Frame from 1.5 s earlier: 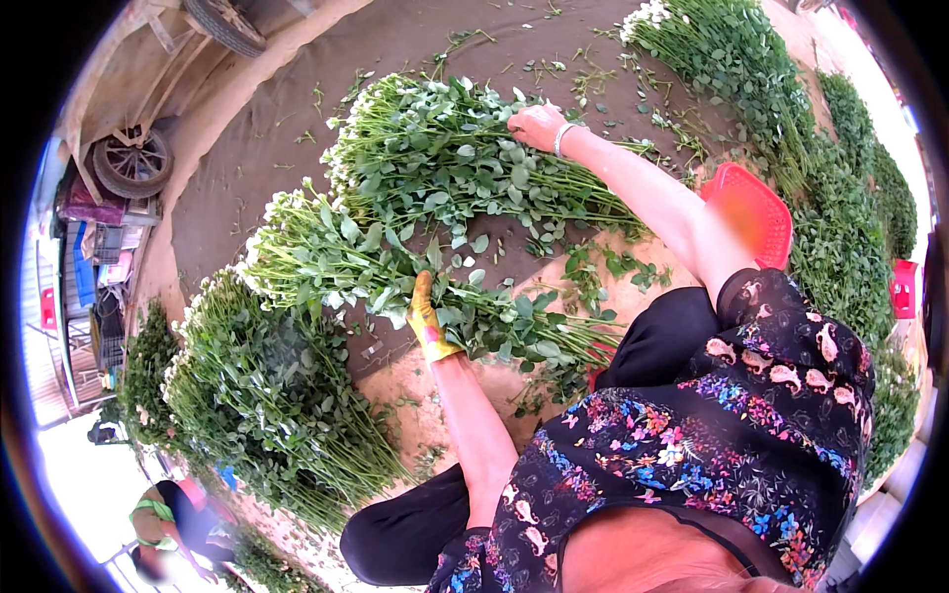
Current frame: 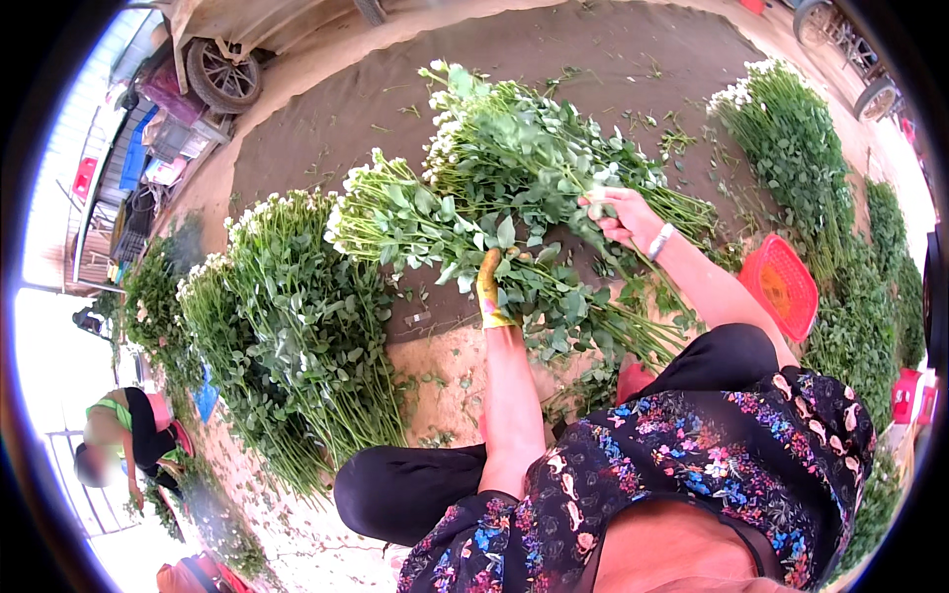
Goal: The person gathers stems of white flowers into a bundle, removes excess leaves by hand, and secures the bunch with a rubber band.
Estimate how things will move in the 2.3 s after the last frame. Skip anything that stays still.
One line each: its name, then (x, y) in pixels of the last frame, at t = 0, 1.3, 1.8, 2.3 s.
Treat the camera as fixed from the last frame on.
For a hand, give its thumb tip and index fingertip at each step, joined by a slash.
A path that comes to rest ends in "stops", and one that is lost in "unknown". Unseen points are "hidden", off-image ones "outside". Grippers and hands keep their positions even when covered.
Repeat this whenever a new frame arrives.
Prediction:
bundle of white flower stems: (486, 264) (482, 250) (487, 260) (442, 275)
leafy white flower stem: (560, 170) (501, 227) hidden hidden
left hand: (487, 251)/(505, 254) (504, 250)/(517, 235) (488, 239)/(506, 237) (455, 255)/(462, 260)
right hand: (597, 195)/(585, 197) (570, 256)/(559, 251) (571, 254)/(573, 251) (543, 239)/(541, 241)

